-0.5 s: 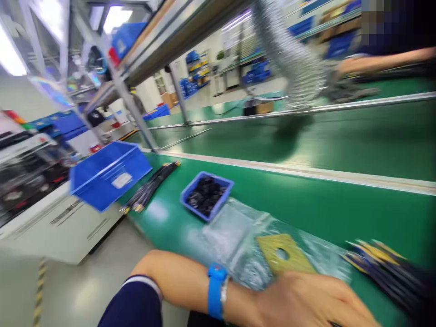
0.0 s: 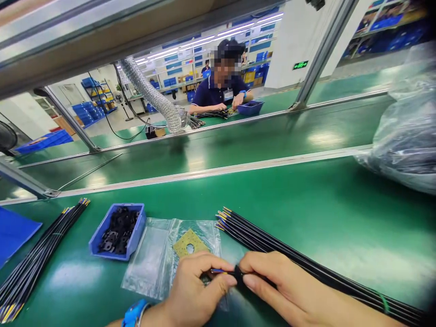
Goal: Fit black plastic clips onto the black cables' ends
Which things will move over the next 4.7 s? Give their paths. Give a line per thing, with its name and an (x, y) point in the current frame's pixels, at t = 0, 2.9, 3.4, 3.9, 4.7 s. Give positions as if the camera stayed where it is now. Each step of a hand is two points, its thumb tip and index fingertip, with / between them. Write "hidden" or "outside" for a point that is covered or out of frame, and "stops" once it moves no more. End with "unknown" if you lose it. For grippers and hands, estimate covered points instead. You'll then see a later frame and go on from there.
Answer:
black cable: (262, 283) hidden outside stops
black cable: hidden hidden hidden (246, 277) (258, 269)
black plastic clip: (238, 274) hidden outside stops
black plastic clip: hidden hidden (172, 230) (205, 249) (217, 256)
left hand: (236, 282)/(236, 274) (128, 227)/(129, 228) (175, 234)/(173, 224) (205, 255)/(205, 259) (218, 257)/(209, 255)
right hand: (247, 275)/(250, 293) (250, 256)/(253, 257) (254, 246)/(255, 256) (251, 279)/(244, 280) (262, 270)/(266, 284)

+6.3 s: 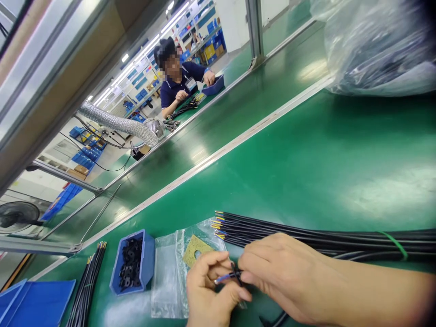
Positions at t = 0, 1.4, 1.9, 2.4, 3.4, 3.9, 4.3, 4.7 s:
black cable: (249, 274) (269, 288) (279, 301) (277, 308) (272, 309) stops
black plastic clip: (235, 273) (250, 286) (265, 308) (263, 312) (261, 318) stops
left hand: (248, 288)/(230, 260) (242, 290)/(244, 289) unknown
right hand: (255, 273)/(252, 286) (255, 282)/(271, 294) (275, 307)/(279, 305) (270, 301)/(282, 309) unknown

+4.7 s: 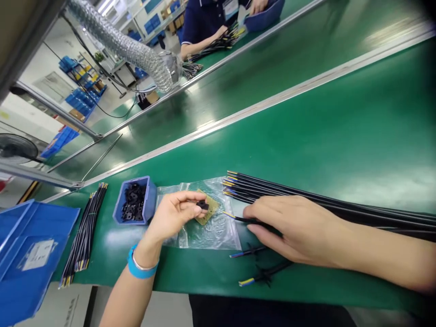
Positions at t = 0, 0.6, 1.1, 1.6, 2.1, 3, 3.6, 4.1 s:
black cable: (262, 224) (261, 222) (260, 219) (260, 221) (263, 237) (271, 236) (268, 241) (267, 246)
black plastic clip: (202, 206) (211, 204) (216, 207) (228, 216) (243, 229) (251, 233) (251, 244) (250, 250)
left hand: (206, 213)/(205, 198) (204, 206)/(214, 204) (214, 205)/(203, 197) (228, 222)/(216, 208) (247, 239)/(247, 228) (260, 241)/(254, 232) (230, 242)/(247, 229) (139, 184)/(137, 176)
right hand: (254, 224)/(247, 222) (254, 222)/(246, 221) (254, 217)/(247, 221) (253, 221)/(246, 222) (256, 230)/(255, 236) (254, 229)/(265, 247) (261, 245)/(257, 247) (253, 218)/(254, 222)

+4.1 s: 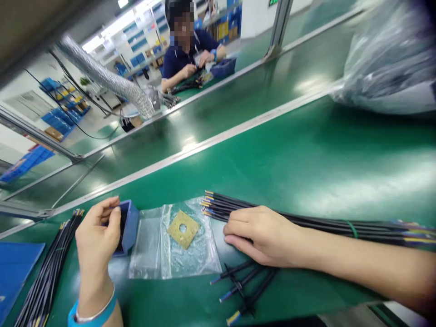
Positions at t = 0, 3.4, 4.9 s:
left hand: (121, 210)/(120, 201) (112, 229)/(113, 224) (172, 240)/(172, 237)
right hand: (229, 237)/(231, 241) (221, 245)/(226, 250) (220, 246)/(221, 239)

